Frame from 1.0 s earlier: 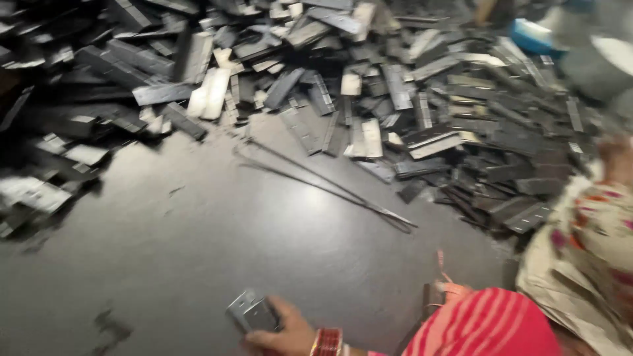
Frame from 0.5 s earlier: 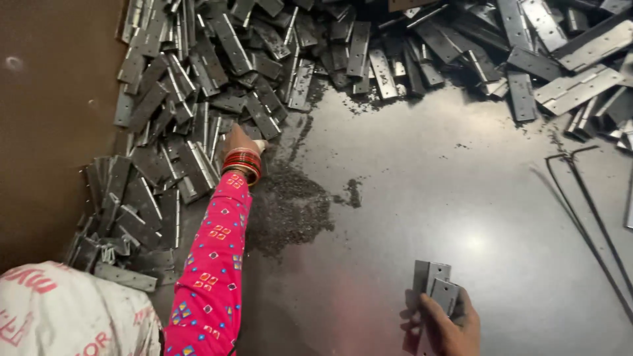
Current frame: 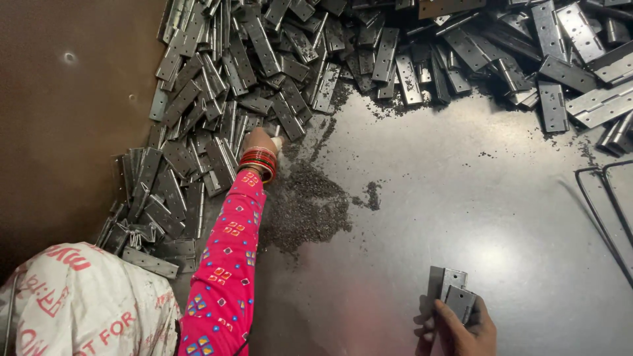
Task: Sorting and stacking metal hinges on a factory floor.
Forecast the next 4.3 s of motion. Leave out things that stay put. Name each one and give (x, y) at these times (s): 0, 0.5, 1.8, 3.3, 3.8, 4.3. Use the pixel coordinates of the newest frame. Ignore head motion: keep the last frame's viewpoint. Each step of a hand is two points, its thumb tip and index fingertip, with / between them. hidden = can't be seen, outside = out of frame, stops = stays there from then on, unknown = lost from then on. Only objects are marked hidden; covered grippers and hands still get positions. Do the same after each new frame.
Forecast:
stack of metal hinges: (451, 300) (453, 302) (440, 291) hidden hidden (457, 270)
dark metal hinge: (269, 131) (300, 127) (413, 291) hidden hidden hidden
left hand: (282, 140)/(265, 140) (300, 130)/(292, 127) (423, 323)/(405, 292) unknown
right hand: (439, 302)/(446, 293) (440, 305)/(447, 295) (436, 289)/(441, 275) unknown

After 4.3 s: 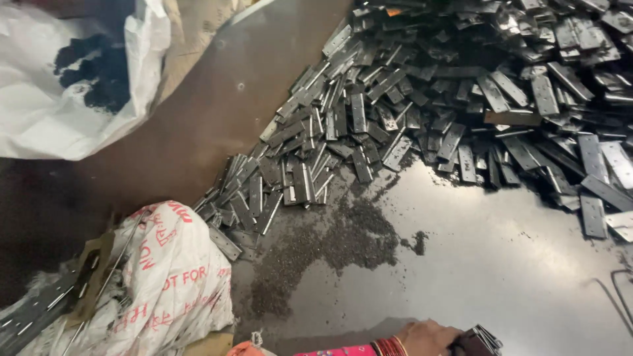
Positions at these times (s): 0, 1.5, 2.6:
stack of metal hinges: (480, 343) outside hidden
left hand: (448, 351)/(457, 332) (360, 282)/(363, 271) (308, 189)/(280, 169)
right hand: (445, 343)/(447, 332) outside/(509, 355) (470, 326)/(475, 308)

